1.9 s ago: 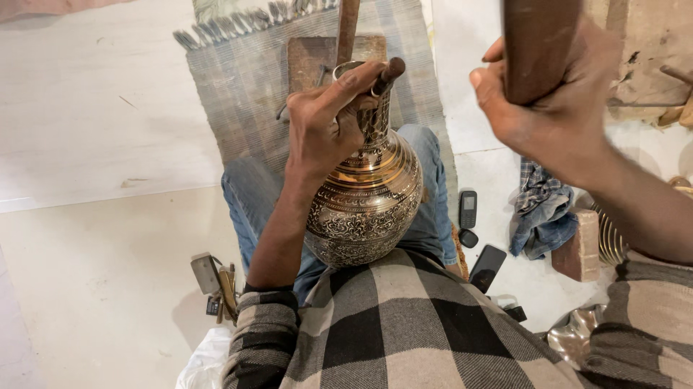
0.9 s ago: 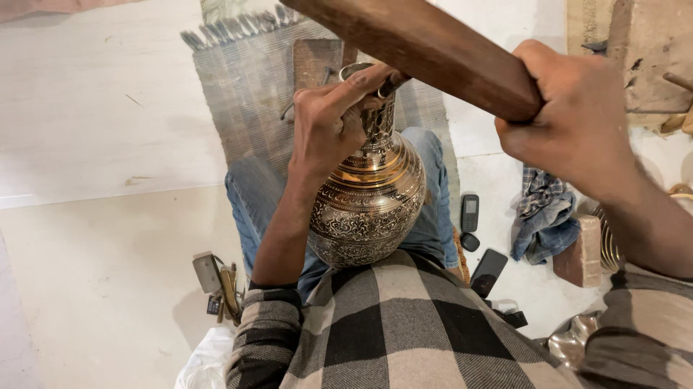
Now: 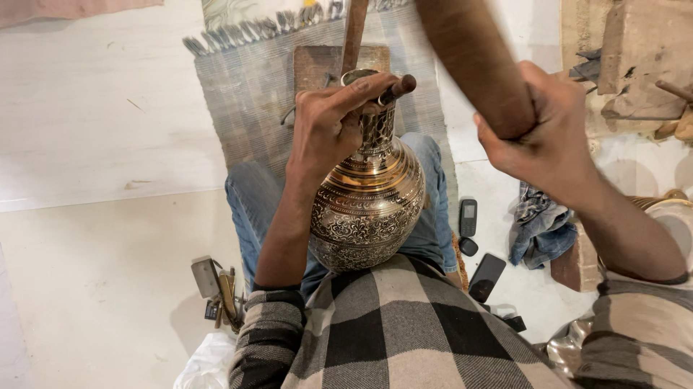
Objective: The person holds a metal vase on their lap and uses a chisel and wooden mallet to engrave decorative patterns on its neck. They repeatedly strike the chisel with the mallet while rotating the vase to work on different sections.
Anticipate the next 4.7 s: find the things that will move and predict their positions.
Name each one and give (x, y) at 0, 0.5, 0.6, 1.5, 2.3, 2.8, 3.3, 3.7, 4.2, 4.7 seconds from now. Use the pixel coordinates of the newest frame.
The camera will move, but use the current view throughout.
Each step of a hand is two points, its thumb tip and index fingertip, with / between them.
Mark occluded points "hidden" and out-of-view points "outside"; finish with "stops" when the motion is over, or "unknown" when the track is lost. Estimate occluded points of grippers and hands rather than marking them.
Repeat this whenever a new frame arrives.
engraved metal vase: (367, 200) (367, 200) (367, 200) (369, 186) (373, 195) stops
small dark chisel: (393, 93) (387, 99) (388, 96) (335, 73) (349, 106) (347, 106) (347, 110) (346, 117) (355, 114) (354, 118)
wooden mallet stick: (476, 59) (408, 64) (421, 59) (470, 121) (472, 88) (406, 83) (467, 90) (440, 100) (498, 92) (432, 88)
left hand: (356, 95)/(387, 77) (357, 93)/(390, 77) (358, 95)/(389, 77) (346, 97)/(335, 62) (358, 111)/(346, 86) (355, 111)/(343, 87) (354, 110)/(346, 93) (353, 118)/(334, 90) (358, 115)/(344, 92) (362, 125)/(354, 98)
right hand: (493, 125)/(504, 106) (482, 118)/(500, 108) (484, 117)/(504, 109) (438, 176)/(450, 162) (478, 135)/(474, 65) (483, 123)/(492, 113) (483, 124)/(502, 129) (478, 136)/(500, 134) (481, 131)/(498, 129) (496, 127)/(506, 125)

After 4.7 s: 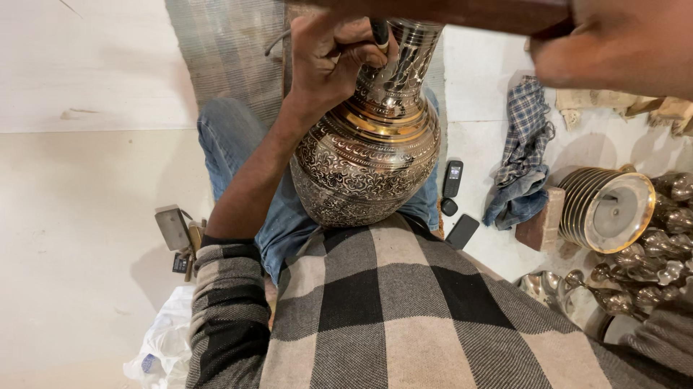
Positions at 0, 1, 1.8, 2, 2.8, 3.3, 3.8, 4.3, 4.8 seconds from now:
small dark chisel: (380, 33) (377, 26) (378, 29) (378, 29) (374, 35) (368, 34) (364, 30) (361, 36) (358, 41)
wooden mallet stick: (466, 11) outside outside outside outside outside outside (424, 3) (419, 1)
left hand: (388, 44)/(385, 4) (385, 37)/(386, 4) (377, 39)/(381, 11) (377, 39)/(381, 11) (373, 40)/(374, 8) (364, 41)/(366, 7) (356, 37)/(368, 16) (356, 41)/(364, 13) (350, 47)/(362, 22)
right hand: (532, 68)/(541, 67) (527, 61)/(533, 50) (515, 66)/(524, 25) (508, 67)/(507, 20) (516, 56)/outside (505, 71)/(497, 10) (507, 56)/outside (487, 65)/outside (492, 68)/(477, 4)

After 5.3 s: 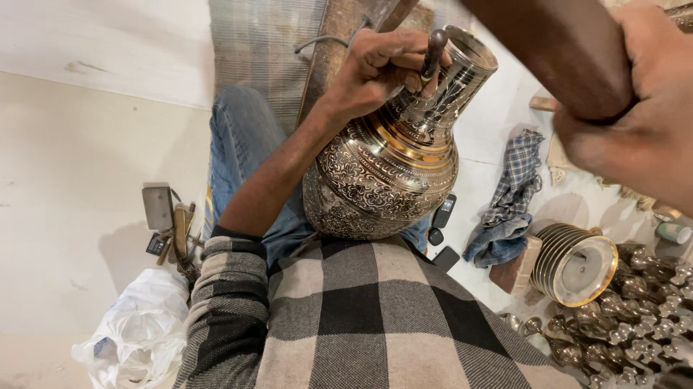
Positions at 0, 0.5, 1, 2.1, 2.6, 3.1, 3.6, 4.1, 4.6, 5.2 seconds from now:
small dark chisel: (432, 58) (424, 55) (422, 53) (456, 77) (460, 76) (446, 82) (460, 76) (465, 78) (445, 62) (448, 67)
wooden mallet stick: (552, 49) (509, 47) (533, 42) (588, 84) (608, 66) (504, 68) (527, 53) (571, 64) (523, 69) (482, 28)
left hand: (417, 64)/(445, 52) (406, 68)/(437, 48) (408, 64)/(434, 51) (405, 63)/(457, 54) (419, 68)/(458, 62) (421, 66)/(455, 62) (425, 68)/(460, 61) (425, 70)/(460, 61) (423, 57)/(447, 43) (424, 66)/(451, 43)
right hand: (568, 128)/(585, 69) (554, 135)/(574, 79) (577, 127)/(581, 79) (544, 138)/(564, 125) (574, 137)/(596, 116) (569, 127)/(597, 118) (562, 124)/(578, 114) (562, 129)/(582, 114) (502, 178)/(507, 140) (565, 134)/(586, 81)

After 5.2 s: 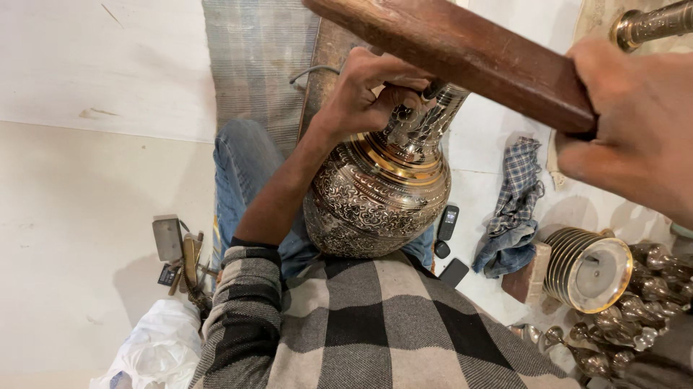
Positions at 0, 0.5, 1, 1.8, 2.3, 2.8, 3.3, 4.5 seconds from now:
small dark chisel: (434, 90) (437, 86) (427, 84) (405, 32) (432, 68) (451, 63) (461, 68) (453, 75)
wooden mallet stick: (460, 54) (475, 55) (455, 49) (595, 79) (476, 145) (615, 81) (582, 66) (564, 93)
left hand: (412, 90)/(434, 69) (414, 87)/(437, 68) (418, 83)/(433, 70) (405, 65)/(412, 28) (418, 65)/(440, 54) (417, 57)/(451, 49) (427, 61)/(455, 53) (428, 67)/(448, 68)
right hand: (551, 148)/(565, 97) (559, 144)/(572, 95) (546, 145)/(562, 91) (485, 124)/(494, 128) (439, 192)/(446, 191) (549, 151)/(567, 145) (590, 131)/(611, 121) (603, 146)/(622, 143)

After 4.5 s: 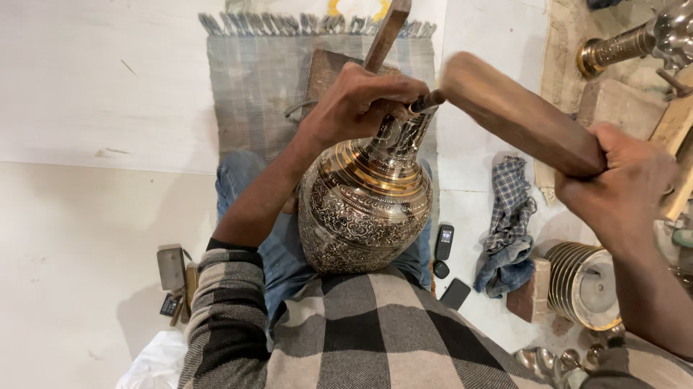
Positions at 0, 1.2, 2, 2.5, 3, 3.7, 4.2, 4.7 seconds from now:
small dark chisel: (424, 104) (413, 108) (419, 105) (414, 110) (399, 58) (434, 103) (430, 98) (427, 101)
wooden mallet stick: (522, 113) (514, 131) (537, 129) (520, 131) (523, 100) (440, 160) (558, 140) (480, 105)
left hand: (403, 99)/(419, 98) (399, 94)/(423, 93) (403, 96)/(418, 93) (401, 97)/(417, 93) (402, 85)/(407, 60) (392, 106)/(431, 91) (379, 111)/(425, 84) (387, 110)/(429, 82)
right hand: (563, 157)/(578, 153) (575, 170)/(594, 168) (573, 172)/(588, 158) (574, 169)/(586, 150) (476, 156)/(487, 154) (441, 210)/(462, 178) (528, 176)/(567, 142) (509, 170)/(527, 128)

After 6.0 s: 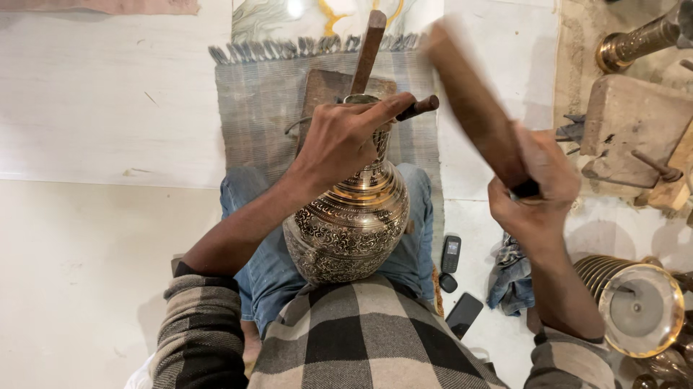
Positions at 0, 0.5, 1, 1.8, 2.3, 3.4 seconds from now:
small dark chisel: (416, 109) (414, 105) (413, 106) (405, 104) (394, 101) (390, 104)
wooden mallet stick: (480, 108) (511, 91) (473, 108) (491, 124) (509, 123) (489, 124)
left hand: (374, 121)/(405, 97) (375, 118)/(403, 94) (374, 110)/(405, 92) (368, 105)/(397, 93) (364, 108)/(391, 90) (367, 100)/(390, 90)
right hand: (503, 176)/(518, 126) (504, 168)/(541, 114) (510, 170)/(515, 115) (512, 178)/(529, 130) (514, 187)/(545, 132) (523, 185)/(534, 131)

